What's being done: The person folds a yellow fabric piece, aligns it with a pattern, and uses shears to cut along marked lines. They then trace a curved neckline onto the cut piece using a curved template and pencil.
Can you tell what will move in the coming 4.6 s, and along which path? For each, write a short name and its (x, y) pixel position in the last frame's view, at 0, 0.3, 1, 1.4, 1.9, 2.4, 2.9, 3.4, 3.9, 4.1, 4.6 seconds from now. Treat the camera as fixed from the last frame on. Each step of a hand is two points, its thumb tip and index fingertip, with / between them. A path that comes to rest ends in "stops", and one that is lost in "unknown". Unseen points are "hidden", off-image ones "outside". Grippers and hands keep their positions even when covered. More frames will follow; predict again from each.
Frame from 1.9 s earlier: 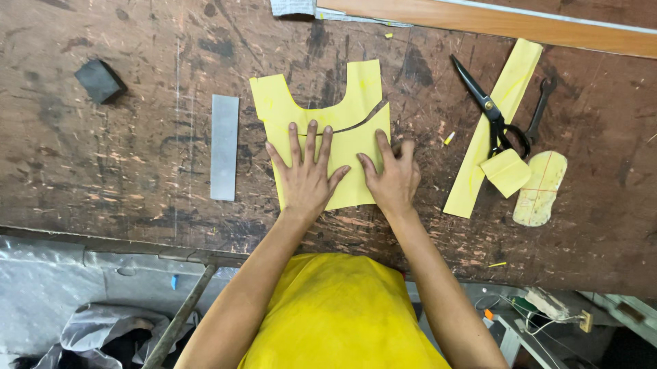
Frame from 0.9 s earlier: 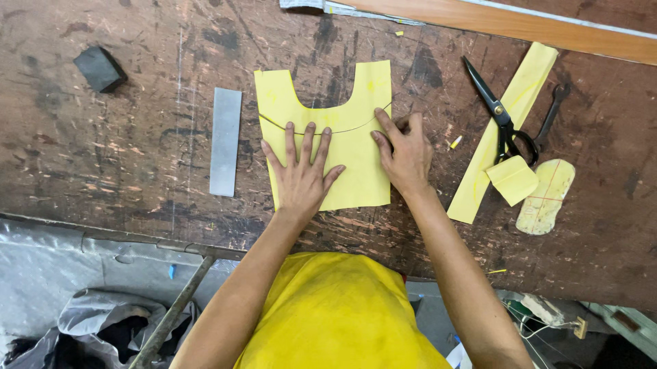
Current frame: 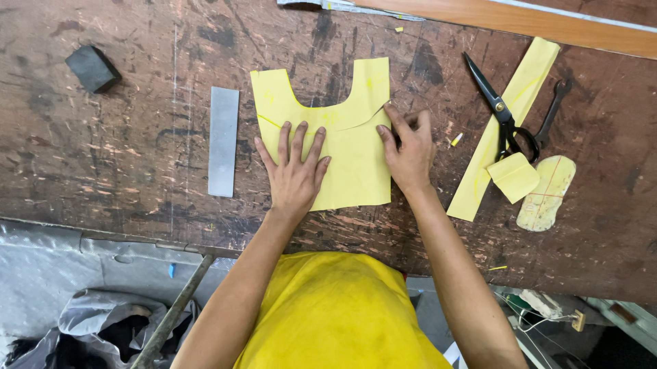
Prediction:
left hand: (328, 159)/(322, 130) (328, 159)/(320, 131) (290, 149)/(291, 131) (274, 143)/(272, 127) (275, 143)/(274, 127) (275, 144)/(274, 128) (275, 143)/(271, 123) (274, 142)/(276, 120) (333, 168)/(331, 134) stops
right hand: (378, 130)/(386, 108) (380, 128)/(390, 104) (363, 129)/(368, 103) (362, 128)/(367, 102) (379, 120)/(382, 94) (381, 117)/(383, 93) (380, 116)/(382, 92) (378, 116)/(380, 92) (378, 115)/(380, 92) (380, 117)/(381, 93) (382, 116)/(386, 92)

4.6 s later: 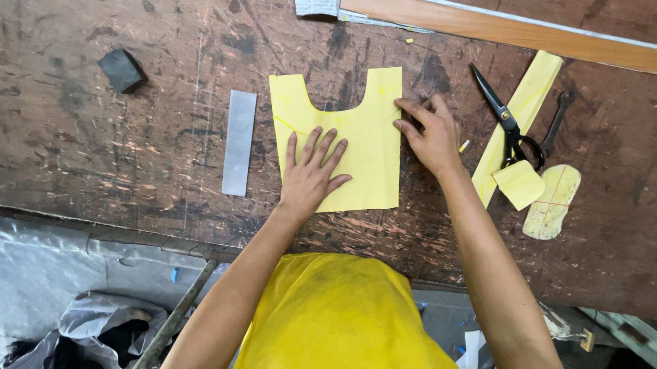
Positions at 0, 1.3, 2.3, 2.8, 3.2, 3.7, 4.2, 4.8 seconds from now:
yellow bodice panel with curved top edge: (341, 171) (354, 188) stops
yellow U-shaped neckline yoke piece: (338, 122) (373, 123) stops
left hand: (349, 178)/(343, 141) (354, 176)/(350, 138) (353, 131)/(349, 98) unknown
right hand: (396, 125)/(400, 102) (374, 168)/(380, 140) (479, 166)/(485, 146) outside outside outside outside outside

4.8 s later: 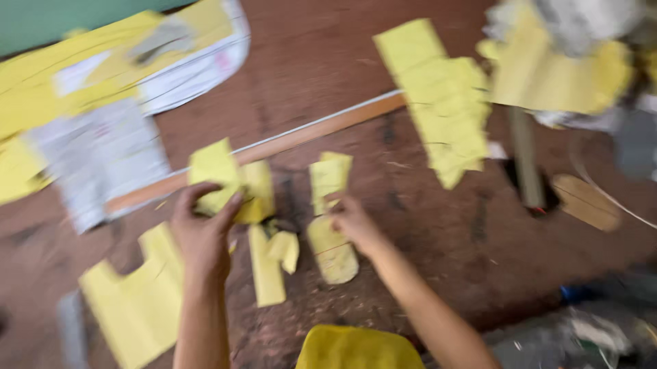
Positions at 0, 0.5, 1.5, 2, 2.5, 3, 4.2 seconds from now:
long irregular yellow fabric scrap: (234, 190) (338, 137) (333, 154) stops
large yellow sheet with drawn ovals and lines: (435, 103) (435, 103) (393, 103) (371, 139) (322, 221) (149, 323) (147, 358)
left hand: (245, 195)/(226, 183) (294, 116)/(278, 91) (300, 195)/(282, 176) (313, 225)/(297, 192) (242, 319)/(240, 293) outside outside
right hand: (324, 214)/(323, 204) (430, 166)/(442, 152) (435, 136)/(445, 137) unknown

